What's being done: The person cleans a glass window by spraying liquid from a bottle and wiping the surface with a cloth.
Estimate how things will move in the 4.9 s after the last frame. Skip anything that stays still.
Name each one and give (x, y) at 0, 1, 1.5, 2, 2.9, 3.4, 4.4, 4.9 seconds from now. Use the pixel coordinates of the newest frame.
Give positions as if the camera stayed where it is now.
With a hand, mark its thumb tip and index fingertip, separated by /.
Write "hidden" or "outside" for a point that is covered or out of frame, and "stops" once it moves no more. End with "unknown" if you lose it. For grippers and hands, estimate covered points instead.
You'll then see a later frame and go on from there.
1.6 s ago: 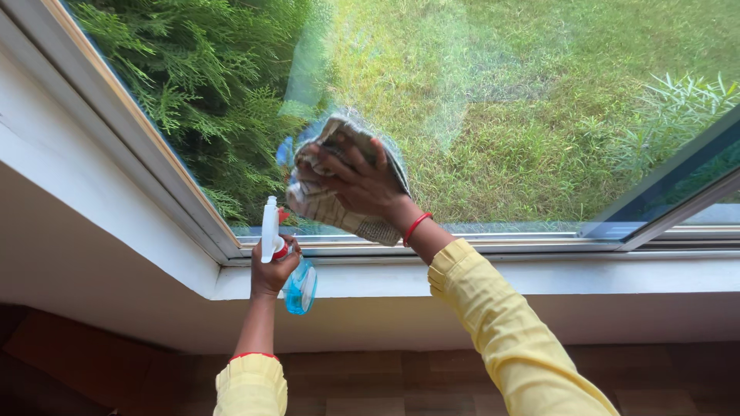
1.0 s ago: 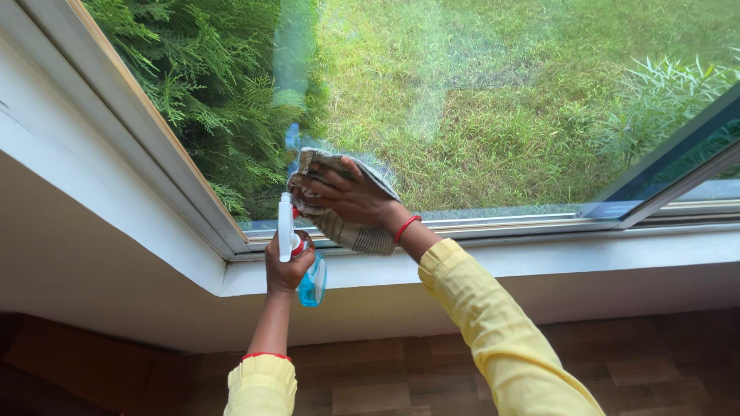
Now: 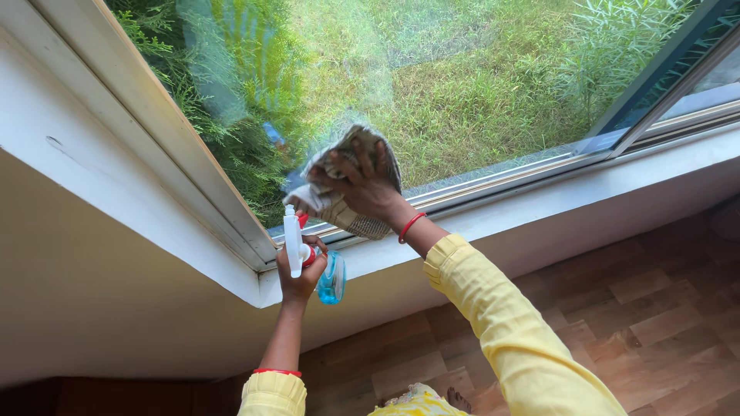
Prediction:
spray bottle with blue liquid: (312, 259) (296, 263) (298, 264) (310, 253) (341, 254) (404, 241) (446, 215) (445, 218)
grey checkered cloth: (349, 185) (311, 178) (326, 211) (356, 208) (406, 211) (438, 189) (469, 179) (474, 169)
left hand: (321, 256)/(305, 216) (304, 263)/(289, 232) (308, 266)/(286, 223) (320, 254)/(306, 220) (351, 250)/(330, 207) (413, 238)/(396, 201) (467, 217)/(438, 169) (454, 216)/(434, 175)
right hand: (342, 184)/(310, 176) (291, 188)/(261, 172) (321, 223)/(295, 220) (335, 213)/(320, 196) (412, 219)/(383, 217) (429, 198)/(411, 188) (464, 188)/(446, 185) (465, 183)/(463, 158)

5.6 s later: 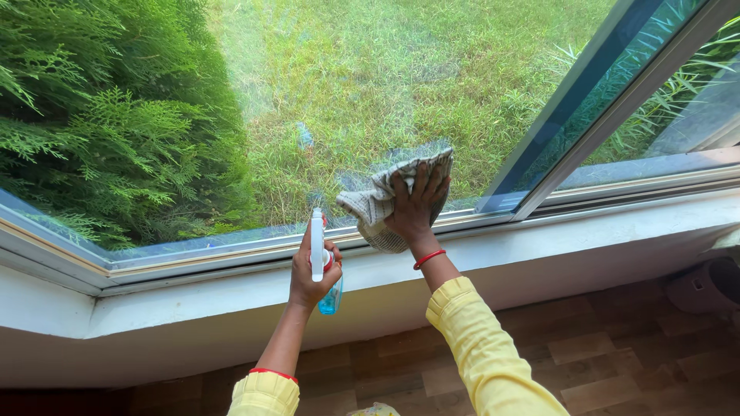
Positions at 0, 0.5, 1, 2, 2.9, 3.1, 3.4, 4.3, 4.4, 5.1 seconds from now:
spray bottle with blue liquid: (325, 262) (327, 261) (334, 257) (410, 240) (426, 220) (424, 218) (424, 217) (365, 255) (328, 266) (191, 299)
grey checkered cloth: (398, 199) (395, 199) (398, 215) (460, 175) (465, 198) (468, 210) (485, 173) (444, 231) (434, 237) (356, 260)
left hand: (336, 264)/(319, 214) (339, 263)/(318, 216) (347, 258)/(324, 212) (419, 240)/(407, 197) (436, 222)/(420, 182) (434, 218)/(417, 179) (432, 215)/(416, 176) (374, 251)/(356, 209) (339, 262)/(314, 222) (203, 293)/(172, 250)
right hand: (382, 200)/(394, 172) (380, 198)/(406, 171) (399, 222)/(397, 192) (453, 184)/(438, 162) (458, 205)/(461, 181) (462, 213)/(459, 191) (476, 175)/(489, 145) (440, 236)/(456, 210) (428, 243)/(432, 220) (347, 257)/(339, 240)

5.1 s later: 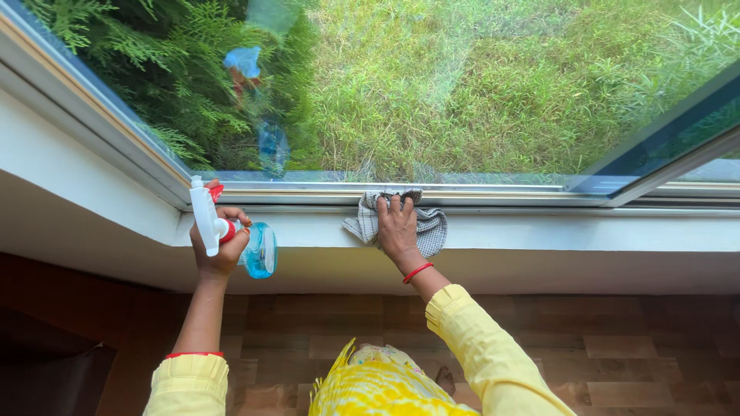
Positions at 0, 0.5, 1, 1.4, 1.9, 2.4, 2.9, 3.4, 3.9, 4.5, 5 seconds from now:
spray bottle with blue liquid: (232, 233) (228, 238) (250, 226) (268, 223) (256, 220) (273, 225) (286, 226) (270, 230) (193, 228) (165, 234) (159, 233)
grey checkered cloth: (395, 222) (335, 222) (378, 220) (356, 225) (400, 219) (383, 227) (401, 232) (367, 231) (312, 230) (292, 224) (271, 226)
left hand: (244, 229)/(219, 183) (242, 240)/(215, 189) (263, 224)/(242, 174) (283, 225)/(260, 172) (270, 222)/(251, 168) (285, 227)/(266, 172) (298, 227)/(280, 173) (284, 228)/(267, 180) (207, 231)/(194, 183) (177, 235)/(160, 182) (175, 235)/(151, 183)
right hand: (387, 217)/(382, 198) (318, 217)/(312, 196) (372, 216)/(360, 198) (346, 220)/(337, 200) (393, 221)/(385, 195) (380, 228)/(368, 201) (398, 228)/(391, 201) (365, 229)/(356, 198) (306, 229)/(295, 198) (288, 224)/(267, 194) (249, 218)/(232, 194)

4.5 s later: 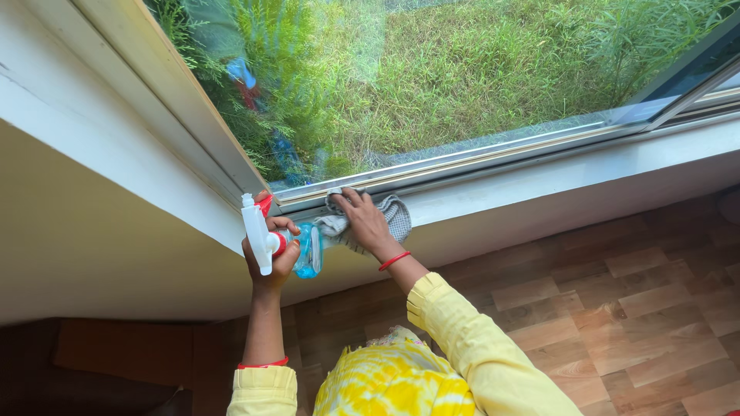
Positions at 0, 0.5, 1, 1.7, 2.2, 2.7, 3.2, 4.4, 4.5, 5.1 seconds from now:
spray bottle with blue liquid: (283, 244) (277, 244) (254, 249) (285, 239) (312, 226) (344, 217) (354, 217) (476, 193) (481, 192) (500, 189)
grey checkered cloth: (363, 220) (346, 226) (339, 227) (394, 225) (397, 218) (402, 199) (425, 198) (533, 187) (532, 186) (529, 179)
left hand: (294, 243)/(268, 195) (291, 243)/(261, 197) (266, 250)/(227, 205) (299, 237)/(263, 190) (325, 226)/(298, 178) (359, 219)/(332, 170) (368, 221)/(345, 168) (487, 196)/(473, 147) (490, 194)/(477, 145) (511, 194)/(490, 144)
right hand: (358, 220)/(334, 196) (321, 223)/(303, 202) (313, 224)/(293, 202) (390, 219)/(377, 184) (389, 207)/(379, 185) (393, 199)/(383, 173) (424, 197)/(417, 174) (524, 189)/(514, 167) (524, 190)/(516, 166) (522, 184)/(527, 155)

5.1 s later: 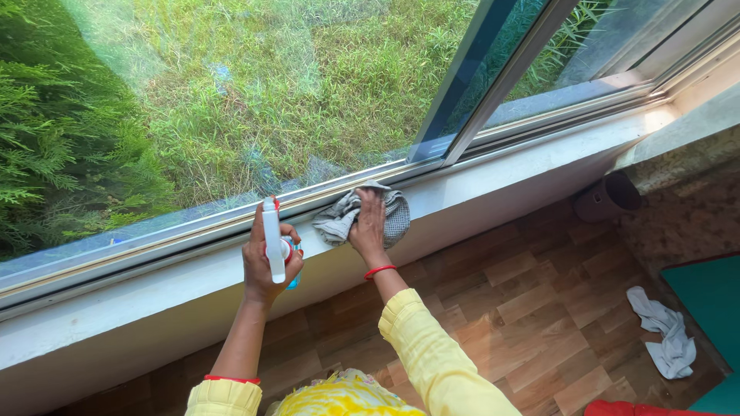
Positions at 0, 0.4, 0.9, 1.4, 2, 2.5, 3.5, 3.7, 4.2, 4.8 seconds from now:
spray bottle with blue liquid: (282, 248) (284, 245) (287, 241) (299, 245) (331, 243) (359, 229) (314, 253) (276, 257) (198, 271) (138, 285)
grey checkered cloth: (362, 215) (366, 213) (367, 210) (377, 211) (405, 204) (443, 193) (390, 214) (367, 218) (294, 236) (261, 249)
left hand: (298, 252)/(264, 198) (300, 248)/(269, 195) (306, 246)/(277, 192) (316, 251)/(288, 197) (343, 243)/(319, 194) (371, 228)/(343, 185) (326, 253)/(297, 204) (291, 256)/(260, 208) (214, 269)/(184, 216) (158, 282)/(110, 229)
right hand: (358, 220)/(356, 191) (363, 213)/(357, 187) (363, 218)/(351, 185) (380, 216)/(373, 181) (405, 206)/(394, 177) (446, 195)/(437, 167) (391, 211)/(387, 181) (366, 217)/(359, 187) (283, 238)/(270, 205) (250, 249)/(232, 217)

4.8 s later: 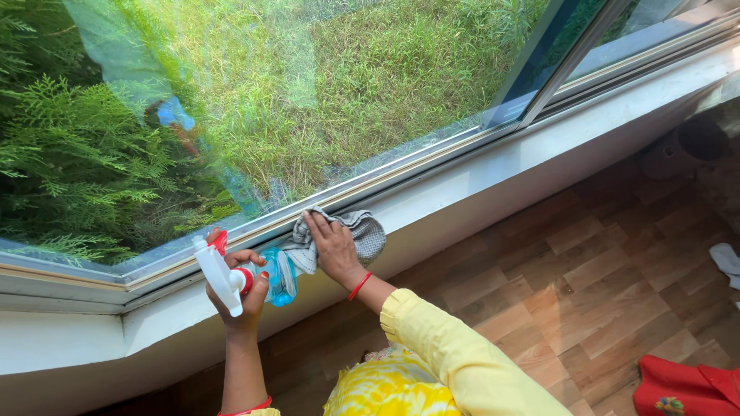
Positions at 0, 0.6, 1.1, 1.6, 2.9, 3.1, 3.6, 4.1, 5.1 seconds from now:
spray bottle with blue liquid: (249, 278) (248, 282) (194, 289) (165, 307) (119, 343) (109, 347) (154, 312) (265, 265) (381, 200)
grey checkered cloth: (333, 239) (340, 228) (307, 228) (274, 249) (226, 276) (219, 278) (259, 261) (339, 231) (427, 185)
left hand: (263, 274)/(221, 231) (267, 276)/(218, 235) (208, 282)/(154, 246) (180, 300)/(122, 265) (137, 336)/(70, 308) (131, 340)/(65, 309) (169, 304)/(107, 267) (278, 263)/(241, 217) (392, 201)/(362, 157)
right hand: (322, 241)/(305, 213) (339, 235)/(333, 197) (310, 230)/(296, 203) (261, 249)/(238, 239) (200, 283)/(168, 265) (193, 286)/(159, 270) (252, 268)/(215, 245) (333, 232)/(313, 210) (426, 186)/(413, 164)

